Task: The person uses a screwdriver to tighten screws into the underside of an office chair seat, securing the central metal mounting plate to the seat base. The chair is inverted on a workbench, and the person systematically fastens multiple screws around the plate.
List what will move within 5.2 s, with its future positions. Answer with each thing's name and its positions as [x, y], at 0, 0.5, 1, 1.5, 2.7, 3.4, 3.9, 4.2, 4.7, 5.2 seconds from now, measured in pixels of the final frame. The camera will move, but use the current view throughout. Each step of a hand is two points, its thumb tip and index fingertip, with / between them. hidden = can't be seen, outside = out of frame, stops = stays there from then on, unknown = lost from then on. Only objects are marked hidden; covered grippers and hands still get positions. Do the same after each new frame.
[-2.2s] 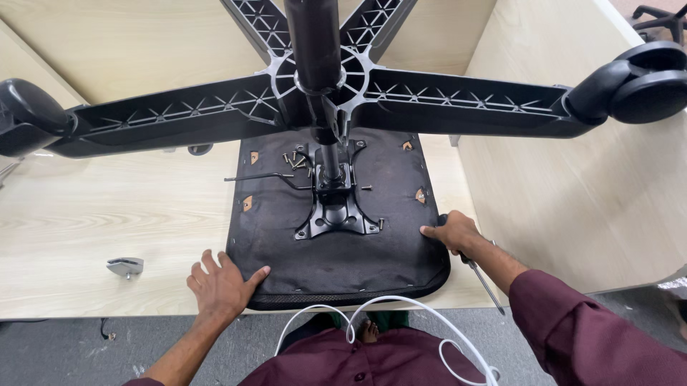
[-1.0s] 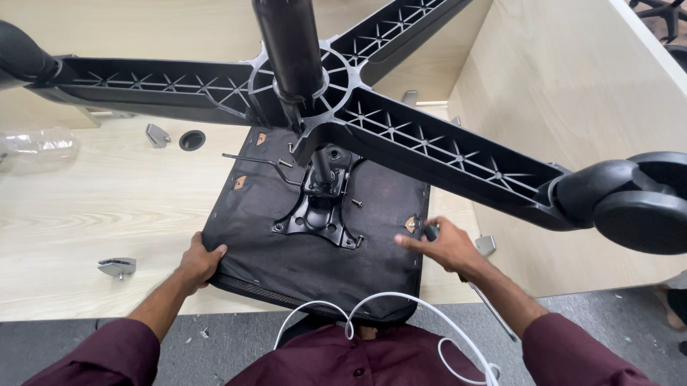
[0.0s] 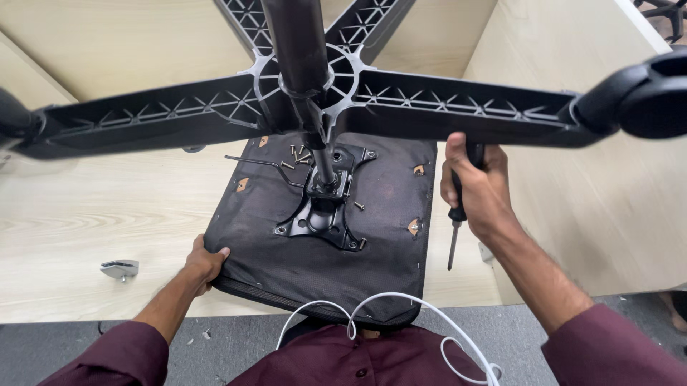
black-handled screwdriver: [458, 209] [456, 177] [437, 193] [434, 194] [428, 201] [424, 205] stops
left hand: [229, 249]/[205, 235] [228, 248]/[206, 235] [231, 247]/[206, 232] [296, 229]/[274, 199] [438, 189]/[444, 164] [447, 188]/[448, 175] [453, 191]/[446, 180] [442, 188]/[442, 177] [450, 187]/[449, 173] [445, 189]/[439, 178]
right hand: [455, 132]/[459, 172] [456, 88]/[443, 107] [432, 165]/[441, 152] [433, 178]/[443, 168] [425, 198]/[448, 176] [426, 203]/[438, 179] [431, 197]/[438, 183] [429, 204]/[432, 179] [431, 201]/[441, 172] [428, 202]/[436, 180]

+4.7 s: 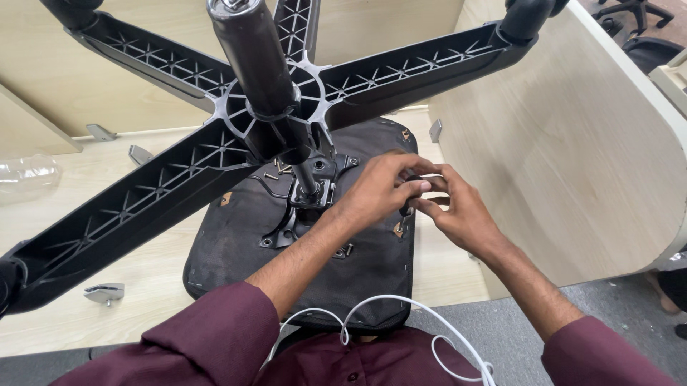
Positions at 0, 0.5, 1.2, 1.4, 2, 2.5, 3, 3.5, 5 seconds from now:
left hand: [432, 185]/[430, 171] [427, 187]/[421, 177] [422, 190]/[426, 175] [419, 191]/[416, 177] [430, 194]/[413, 183] [427, 198]/[425, 178] [427, 196]/[422, 178] [422, 185]/[435, 175] [434, 194]/[429, 176]
right hand: [415, 200]/[423, 170] [413, 201]/[418, 178] [418, 200]/[420, 180] [421, 200]/[423, 179] [413, 204]/[418, 181] [416, 209]/[427, 184] stops

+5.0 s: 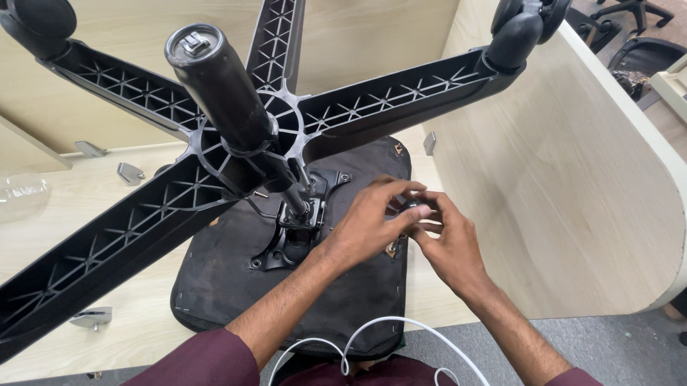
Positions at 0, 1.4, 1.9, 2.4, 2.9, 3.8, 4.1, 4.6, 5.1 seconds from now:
left hand: [423, 213]/[418, 193] [433, 229]/[412, 212] [429, 220]/[412, 203] [421, 207]/[419, 198] [423, 204]/[423, 196] [422, 216]/[415, 198] [418, 212]/[411, 198] [422, 206]/[410, 194] [422, 201]/[422, 189]

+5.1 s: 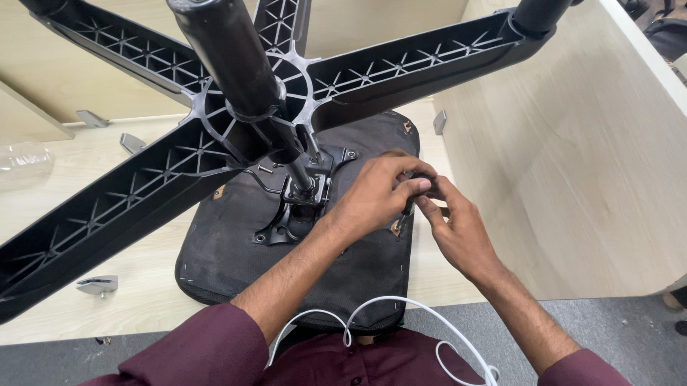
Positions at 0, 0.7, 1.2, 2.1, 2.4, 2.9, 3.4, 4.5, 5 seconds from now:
left hand: [433, 183]/[433, 171] [419, 192]/[430, 174] [430, 193]/[430, 178] [425, 192]/[408, 176] [427, 190]/[426, 172] [425, 180]/[428, 167] [428, 184]/[429, 173] [428, 187]/[419, 170] [421, 183]/[417, 169]
right hand: [419, 198]/[421, 179] [415, 202]/[421, 181] [419, 209]/[426, 190] [411, 211]/[426, 185] [421, 199]/[430, 177] [419, 199]/[432, 174] [417, 198]/[432, 175] [416, 200]/[427, 170] [414, 203]/[422, 171]

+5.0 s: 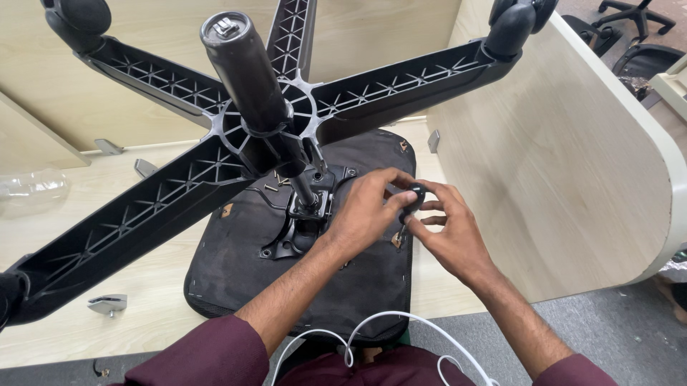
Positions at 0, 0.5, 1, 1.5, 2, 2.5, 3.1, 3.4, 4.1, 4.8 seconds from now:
left hand: [415, 196]/[411, 183] [424, 195]/[417, 181] [427, 192]/[409, 184] [420, 187]/[413, 174] [413, 185]/[418, 175] [403, 182]/[401, 180] [313, 300]/[291, 284] [316, 298]/[293, 277] [319, 298]/[294, 281] [323, 302]/[296, 287]
right hand: [410, 215]/[417, 184] [411, 213]/[424, 185] [413, 209]/[419, 185] [419, 202]/[427, 180] [411, 204]/[426, 180] [415, 204]/[423, 175] [408, 197]/[408, 178] [410, 201]/[410, 184] [419, 203]/[407, 184] [424, 207]/[412, 194]

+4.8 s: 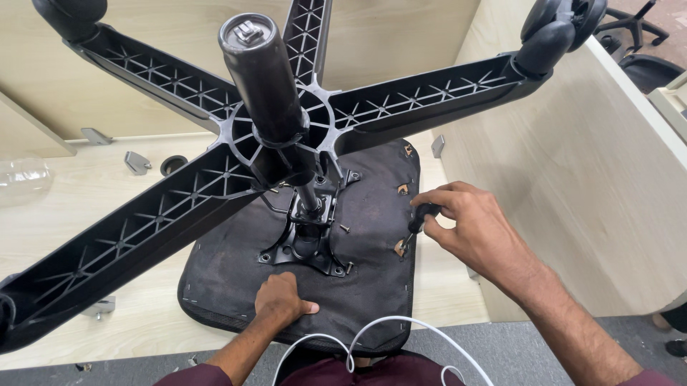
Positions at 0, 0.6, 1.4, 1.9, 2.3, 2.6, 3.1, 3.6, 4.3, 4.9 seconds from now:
right hand: [429, 221]/[418, 206] [437, 217]/[421, 209] [437, 231]/[433, 206] [432, 222]/[422, 194] [426, 223]/[425, 196] [416, 228]/[428, 209] [436, 224]/[429, 198] [426, 219]/[425, 212] [423, 218]/[421, 206] [430, 208]/[425, 194]

